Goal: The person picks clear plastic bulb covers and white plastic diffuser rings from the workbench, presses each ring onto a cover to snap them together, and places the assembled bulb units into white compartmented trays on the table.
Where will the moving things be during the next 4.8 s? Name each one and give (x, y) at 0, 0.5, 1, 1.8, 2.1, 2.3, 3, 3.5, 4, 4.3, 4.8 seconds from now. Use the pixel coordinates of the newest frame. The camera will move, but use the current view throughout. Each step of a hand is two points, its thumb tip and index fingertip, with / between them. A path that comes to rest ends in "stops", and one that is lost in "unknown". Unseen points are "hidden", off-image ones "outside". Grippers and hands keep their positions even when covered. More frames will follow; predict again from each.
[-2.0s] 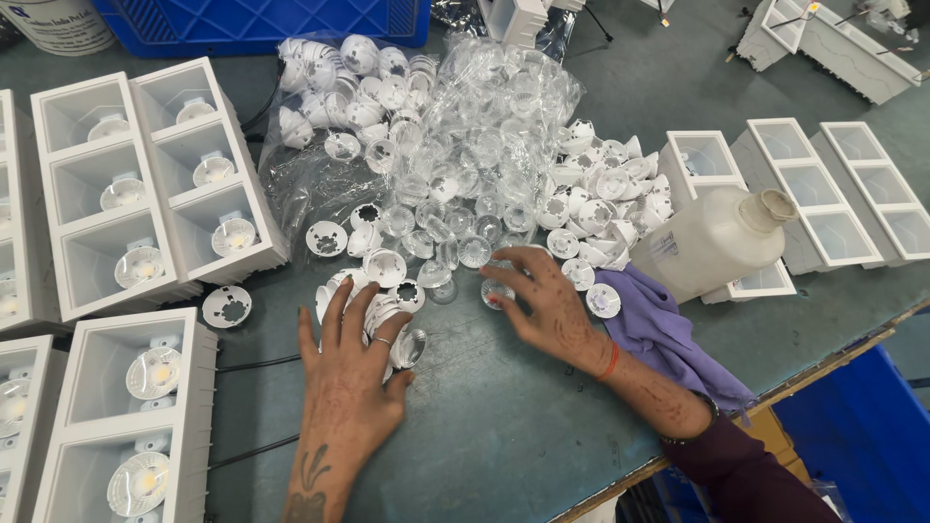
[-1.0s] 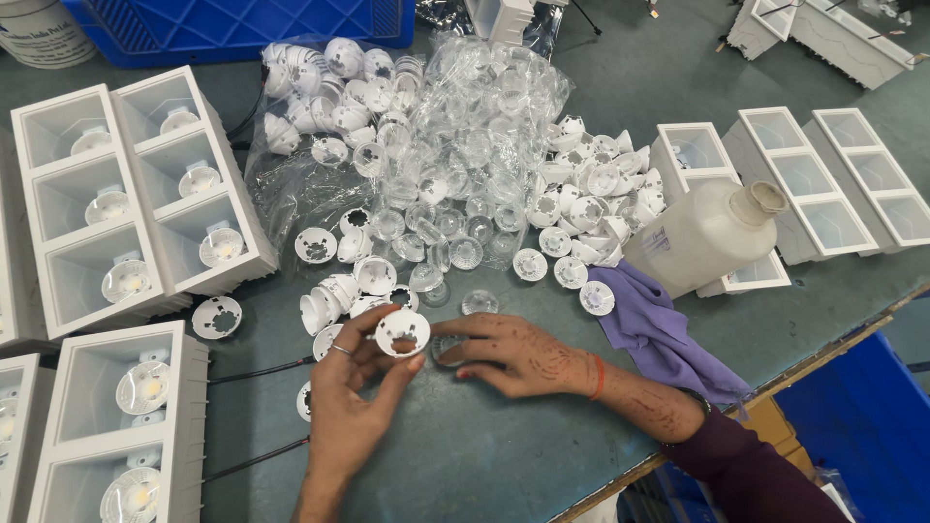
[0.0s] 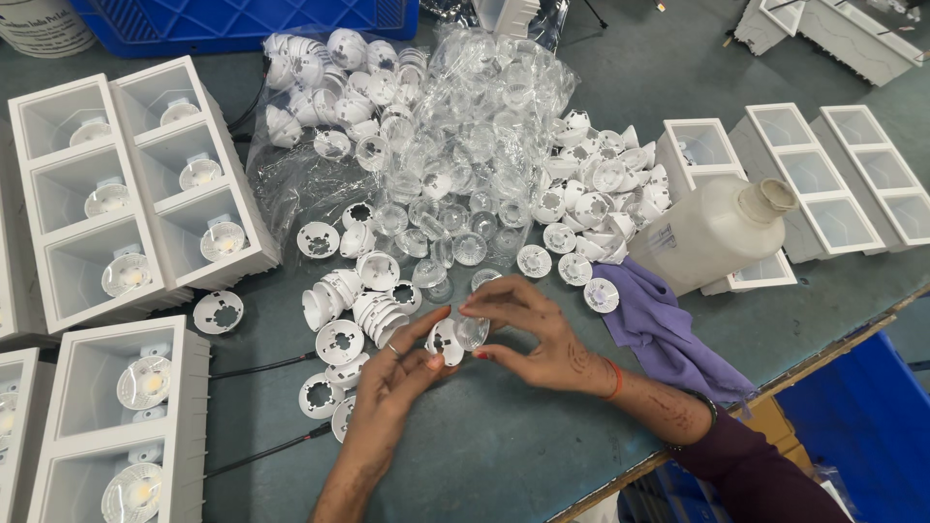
white plastic diffuser ring: (446, 343) (453, 340) (455, 337) (462, 348) (465, 348) (468, 348) (461, 350) (462, 352) (450, 345) (451, 324) hidden
clear plastic bulb cover: (471, 330) (458, 338) (465, 340) (465, 348) (465, 348) (468, 348) (461, 349) (462, 350) (450, 344) (451, 323) hidden
left hand: (438, 359)/(444, 313) (438, 353)/(447, 322) (445, 366)/(442, 313) (449, 361)/(456, 321) (447, 356)/(460, 321) (446, 355)/(460, 320) (449, 356)/(455, 325) (455, 359)/(453, 327) (447, 355)/(438, 322) (424, 358)/(402, 321) (410, 352)/(415, 335)
right hand: (482, 354)/(464, 313) (478, 373)/(458, 342) (477, 368)/(468, 318) (473, 378)/(470, 335) (473, 379)/(470, 336) (473, 380)/(473, 336) (472, 370)/(443, 310) (472, 359)/(442, 316) (460, 361)/(433, 316) (467, 348)/(450, 314) (509, 271)/(498, 260)

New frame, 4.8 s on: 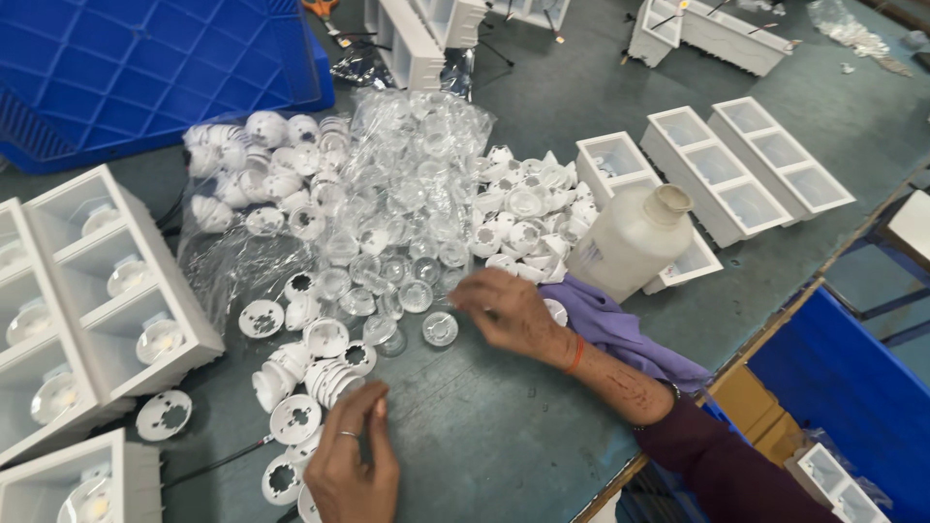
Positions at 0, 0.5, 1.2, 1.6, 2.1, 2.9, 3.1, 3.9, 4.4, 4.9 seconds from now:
white plastic diffuser ring: (346, 389) (348, 386) (371, 409) (411, 414) (403, 397) (397, 400) (401, 397) (417, 387) (434, 394) (434, 396)
clear plastic bulb cover: (439, 330) (429, 370) (431, 369) (434, 358) (436, 358) (437, 367) (432, 360) (424, 392) stops
left hand: (377, 408)/(379, 390) (354, 402)/(345, 377) (348, 400)/(343, 398) (404, 412)/(392, 396) (388, 397)/(386, 360) (375, 393)/(390, 368) (378, 398)/(381, 364) (400, 398)/(392, 355) (407, 399)/(422, 368) (409, 399)/(424, 369)
right hand: (464, 306)/(450, 298) (445, 395)/(427, 377) (460, 386)/(413, 348) (448, 382)/(426, 326) (445, 381)/(426, 337) (440, 397)/(421, 349) (442, 387)/(424, 337) (443, 417)/(428, 348) (444, 424)/(430, 373) (445, 427)/(439, 395)

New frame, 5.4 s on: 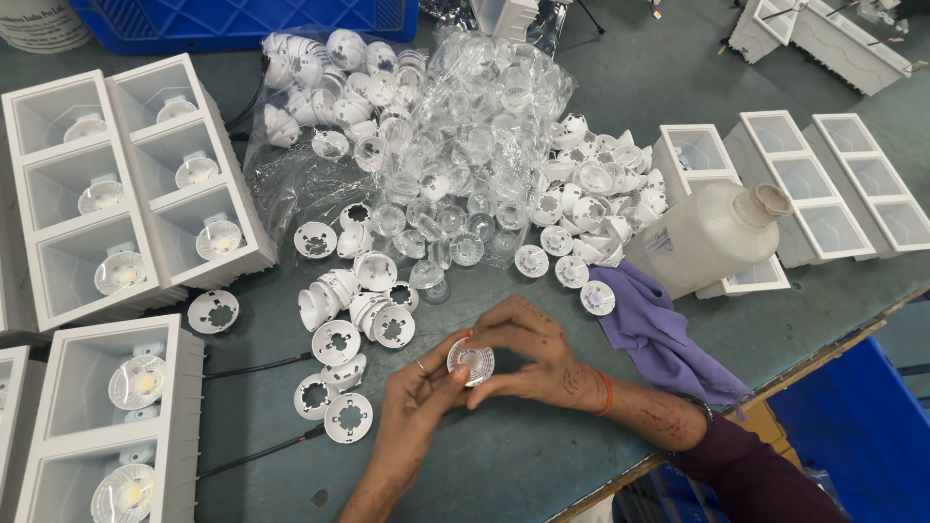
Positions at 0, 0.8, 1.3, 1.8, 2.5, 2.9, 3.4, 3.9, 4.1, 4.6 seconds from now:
white plastic diffuser ring: (469, 362) (460, 355) (453, 354) (452, 355) (504, 241) hidden hidden hidden hidden hidden
clear plastic bulb cover: (469, 362) (460, 353) (453, 352) (452, 353) (504, 238) hidden hidden hidden hidden hidden
white plastic diffuser ring: (394, 325) (394, 325) (394, 325) (394, 325) (394, 325) (394, 325) (391, 323) (412, 321) (420, 329) (432, 341)
clear plastic bulb cover: (434, 291) (434, 291) (434, 291) (434, 291) (434, 291) (434, 291) (467, 304) stops
left hand: (463, 369)/(470, 332) (451, 363)/(456, 331) (444, 362)/(437, 333) (445, 361)/(438, 333) (431, 355)/(437, 332) (377, 335)/(371, 323) (394, 352)/(393, 330) (413, 346)/(408, 329) (425, 343)/(420, 339) (448, 361)/(423, 318)
right hand: (474, 405)/(473, 343) (469, 364)/(446, 311) (465, 356)/(430, 322) (472, 361)/(433, 325) (507, 268)/(500, 237) (482, 299)/(457, 281) (470, 334)/(460, 287) (468, 332)/(461, 288) (469, 334)/(461, 299) (498, 304)/(461, 284)

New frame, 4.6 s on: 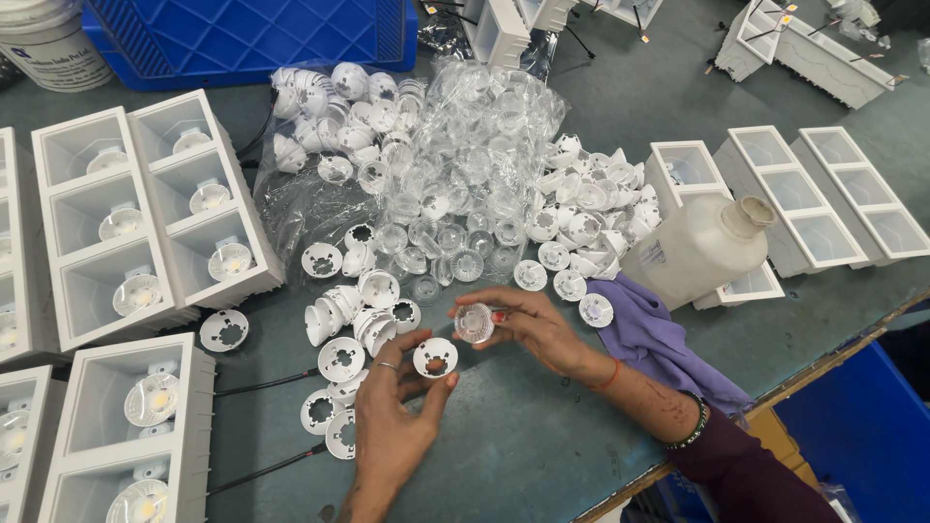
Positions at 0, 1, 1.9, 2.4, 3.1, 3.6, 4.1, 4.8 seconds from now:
white plastic diffuser ring: (434, 357) (438, 351) (443, 352) (457, 353) (464, 359) (465, 364) (466, 370) (462, 371)
clear plastic bulb cover: (474, 323) (471, 339) (473, 349) (469, 357) (465, 361) (465, 364) stops
left hand: (451, 378)/(425, 335) (448, 375)/(424, 322) (432, 362)/(434, 331) (447, 374)/(442, 330) (440, 365)/(452, 333) (439, 368)/(457, 338) (455, 374)/(467, 344) (458, 376)/(468, 345)
right hand: (499, 320)/(462, 301) (481, 364)/(466, 313) (478, 386)/(465, 326) (476, 382)/(465, 328) (469, 389)/(457, 338) (469, 399)/(462, 345) (473, 410)/(455, 342) (475, 388)/(439, 343)

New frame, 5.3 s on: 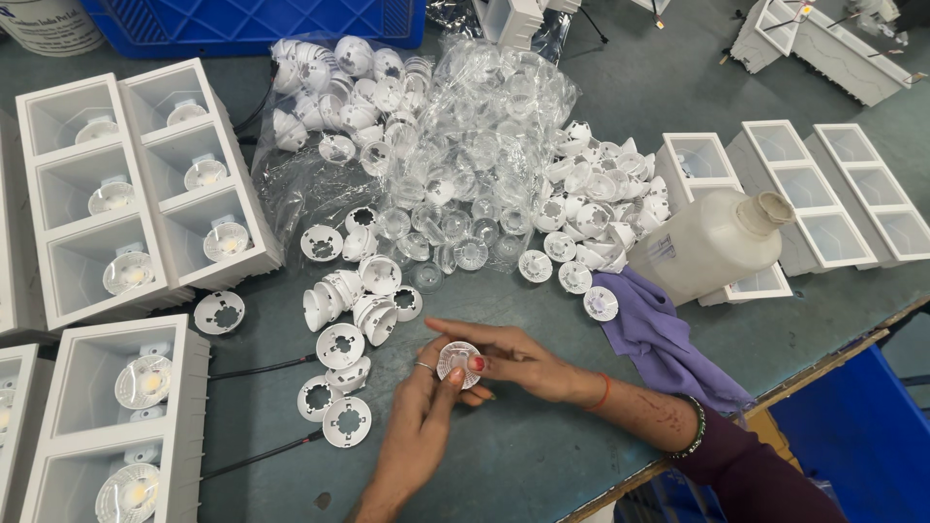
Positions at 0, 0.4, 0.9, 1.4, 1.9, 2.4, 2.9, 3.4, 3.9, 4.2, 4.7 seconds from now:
white plastic diffuser ring: (459, 365) (457, 362) (455, 361) (455, 362) (462, 366) (467, 358) (469, 363) (471, 376) (471, 345) (455, 353) (457, 355)
clear plastic bulb cover: (459, 363) (457, 362) (455, 359) (455, 360) (462, 359) hidden hidden hidden (472, 339) (462, 351) hidden
left hand: (457, 369)/(459, 334) (454, 366)/(460, 340) (453, 369)/(448, 336) (450, 372)/(448, 341) (436, 351)/(461, 348) (467, 378)/(453, 343) (462, 378)/(448, 350) (465, 381)/(452, 350) (458, 365)/(456, 329) (450, 359)/(455, 325) (459, 369)/(454, 332)
right hand: (473, 366)/(432, 325) (467, 365)/(431, 327) (466, 365)/(436, 325) (464, 364)/(434, 334) (473, 383)/(449, 350) (484, 372)/(469, 343) (486, 362)/(470, 354) (486, 369)/(481, 368) (482, 368)/(478, 346) (474, 381)/(465, 331) (475, 380)/(460, 334)

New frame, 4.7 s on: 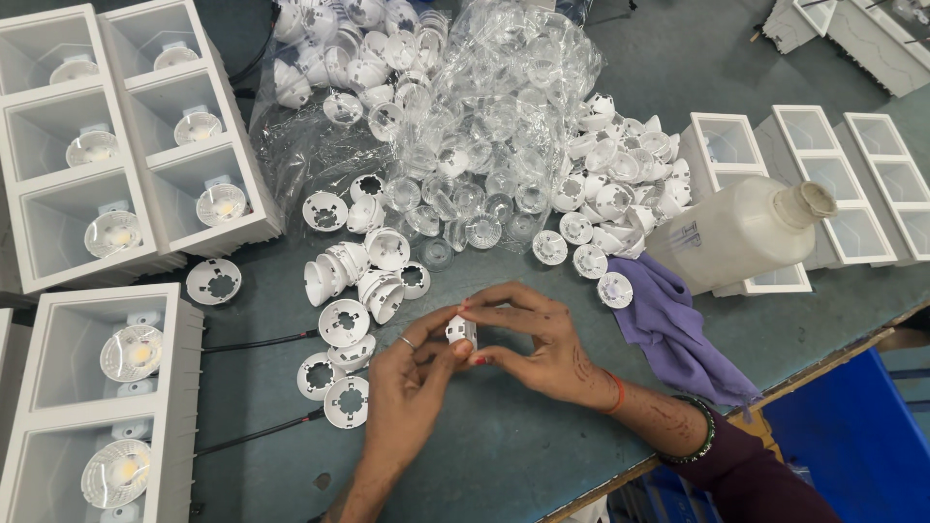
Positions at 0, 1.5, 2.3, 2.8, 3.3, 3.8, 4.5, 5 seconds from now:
white plastic diffuser ring: (461, 333) (438, 320) (472, 334) (473, 336) (477, 341) (473, 348) (466, 342) (464, 345)
clear plastic bulb cover: hidden (486, 321) (475, 335) (475, 336) (477, 341) (473, 348) (466, 341) (464, 344)
left hand: (462, 348)/(457, 309) (428, 326)/(429, 299) (448, 337)/(462, 305) (449, 338)/(461, 311) (462, 345)/(479, 318) (456, 353)/(468, 324) (464, 353)/(459, 316) (462, 353)/(458, 320)
right hand: (478, 359)/(466, 312) (480, 350)/(474, 299) (476, 362)/(477, 312) (474, 369)/(476, 315) (476, 381)/(485, 319) (473, 384)/(472, 319) (476, 353)/(447, 302) (475, 352)/(445, 313)

